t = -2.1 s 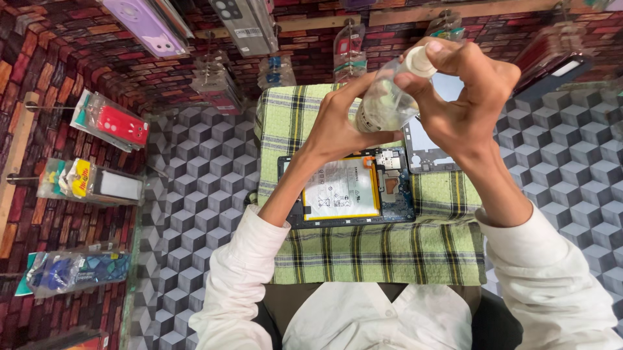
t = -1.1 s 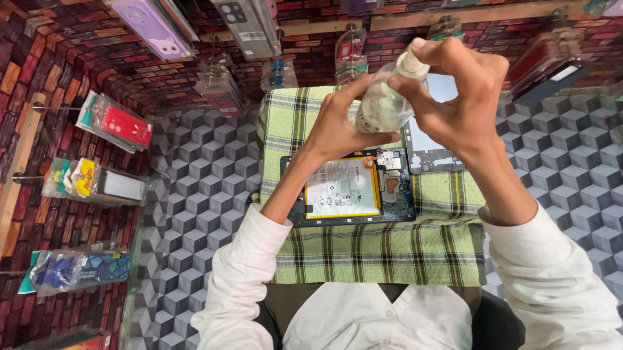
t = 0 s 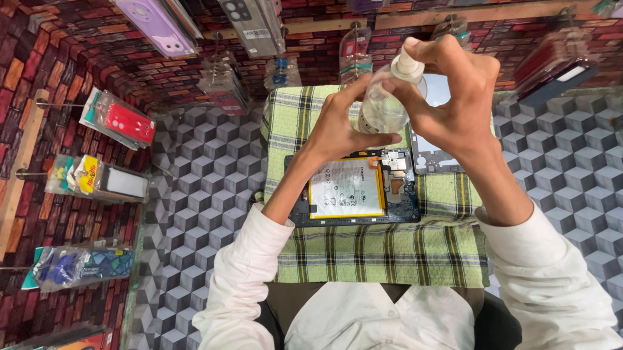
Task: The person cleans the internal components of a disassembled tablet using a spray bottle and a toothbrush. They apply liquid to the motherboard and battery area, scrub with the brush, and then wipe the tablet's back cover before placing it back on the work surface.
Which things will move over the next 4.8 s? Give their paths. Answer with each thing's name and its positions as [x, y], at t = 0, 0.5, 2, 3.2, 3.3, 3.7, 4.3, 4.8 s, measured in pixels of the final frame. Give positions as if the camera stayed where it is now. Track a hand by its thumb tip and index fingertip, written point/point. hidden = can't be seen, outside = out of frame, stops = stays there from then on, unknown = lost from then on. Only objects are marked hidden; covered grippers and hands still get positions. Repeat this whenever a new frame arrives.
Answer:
clear plastic bottle: [384, 103] [385, 103] [389, 100] [398, 100] stops
white spray pump cap with tube: [408, 64] [410, 67] [413, 62] outside [592, 122] [508, 146] [531, 157] [525, 185]
right hand: [391, 81]/[413, 51] [393, 81]/[418, 59] [387, 79]/[418, 52] [616, 118]/[616, 107] [592, 130]/[588, 117] [491, 155]/[538, 137] [518, 172]/[561, 148] [510, 200]/[523, 168]

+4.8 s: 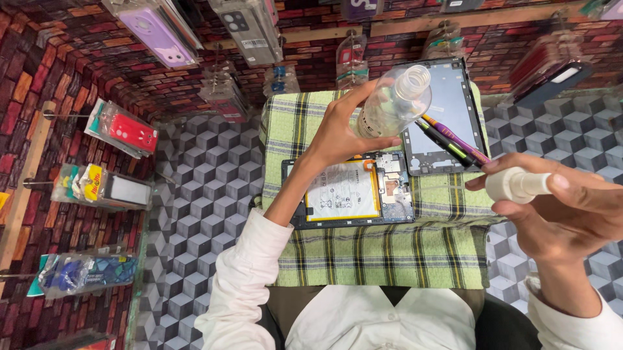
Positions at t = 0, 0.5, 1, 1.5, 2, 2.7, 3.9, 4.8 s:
clear plastic bottle: [393, 105] [394, 104] [395, 104] [395, 104] [395, 104] [394, 104] [393, 105] [373, 93]
white spray pump cap with tube: [515, 185] [507, 181] [512, 175] [502, 156] [491, 137] [496, 141] [574, 17] [382, 53]
left hand: [400, 146]/[392, 80] [400, 147]/[393, 80] [401, 147]/[392, 80] [402, 147]/[394, 80] [401, 147]/[392, 79] [402, 147]/[394, 81] [400, 146]/[390, 79] [386, 133]/[367, 60]
right hand: [501, 200]/[513, 168] [491, 193]/[502, 175] [488, 179]/[503, 157] [478, 163]/[531, 144] [468, 141]/[525, 130] [477, 143]/[527, 134] [514, 66]/[547, 32] [434, 124]/[443, 115]

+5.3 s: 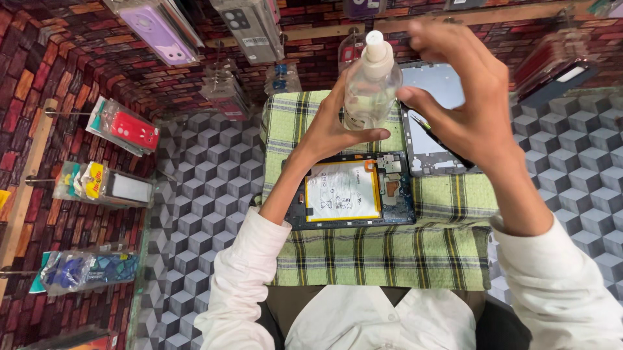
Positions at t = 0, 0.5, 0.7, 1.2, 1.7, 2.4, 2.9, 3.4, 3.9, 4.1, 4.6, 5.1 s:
yellow and purple toothbrush: [445, 134] [445, 134] [445, 134] [445, 134] [439, 130] [439, 128] [450, 201] [411, 215] [416, 231] [427, 219] [437, 249] [434, 234]
left hand: [387, 140]/[365, 59] [385, 132]/[366, 63] [385, 133]/[370, 69] [383, 135]/[364, 61] [372, 151]/[331, 47] [349, 237]/[345, 165] [348, 233]/[347, 172] [349, 232]/[350, 174] stops
right hand: [395, 91]/[415, 36] [358, 66]/[363, 26] [357, 67]/[362, 36] [363, 84]/[408, 17] [439, 133]/[448, 116] [437, 128]/[443, 124] [488, 237]/[456, 189] [438, 261]/[422, 212] [438, 276]/[424, 223] [445, 267]/[434, 215] [456, 294]/[440, 245] [465, 281]/[436, 226]

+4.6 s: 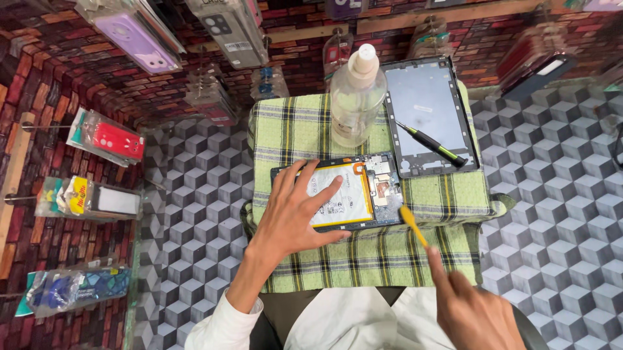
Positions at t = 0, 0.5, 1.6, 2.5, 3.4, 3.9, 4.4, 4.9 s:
yellow and purple toothbrush: [428, 248] [424, 234] [409, 214] [417, 175] [405, 174] [420, 222] [410, 208] [411, 212]
right hand: [449, 291]/[432, 244] [457, 279]/[427, 226] [451, 224]/[412, 203] [457, 192]/[420, 171] [438, 212]/[413, 168] [452, 267]/[426, 218] [429, 250]/[415, 207] [432, 254]/[418, 210]

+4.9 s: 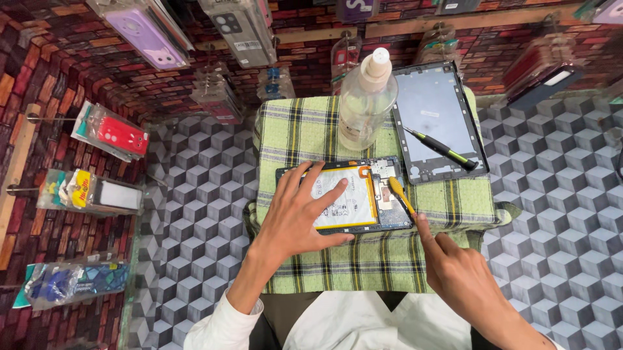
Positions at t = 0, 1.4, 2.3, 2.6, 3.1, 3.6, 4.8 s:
yellow and purple toothbrush: [416, 216] [408, 256] [396, 229] [393, 240] [387, 191] [391, 179] [428, 240]
right hand: [436, 259]/[424, 214] [438, 302]/[415, 253] [422, 274]/[404, 225] [416, 281]/[398, 234] [400, 234]/[394, 188] [404, 218]/[400, 177] [447, 287]/[437, 241]

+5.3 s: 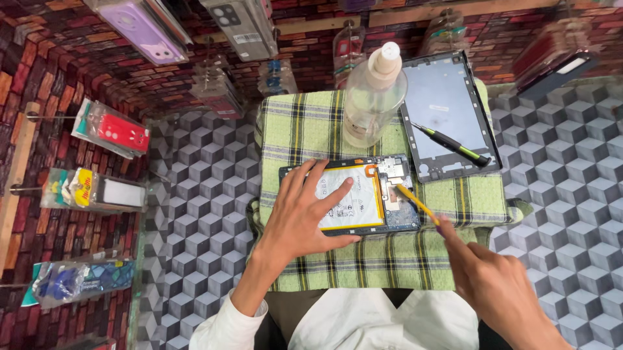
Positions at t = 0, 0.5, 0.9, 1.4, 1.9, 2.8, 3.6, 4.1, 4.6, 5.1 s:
yellow and purple toothbrush: [436, 221] [440, 214] [441, 182] [423, 185] [449, 214] [459, 215] [436, 214] [468, 134] [449, 96] [437, 101]
right hand: [450, 255]/[442, 214] [470, 252]/[446, 205] [490, 201]/[447, 173] [478, 207]/[426, 173] [502, 225]/[451, 203] [512, 237]/[463, 205] [463, 254]/[443, 207] [480, 164]/[479, 138] [461, 115]/[462, 82] [448, 117]/[456, 82]

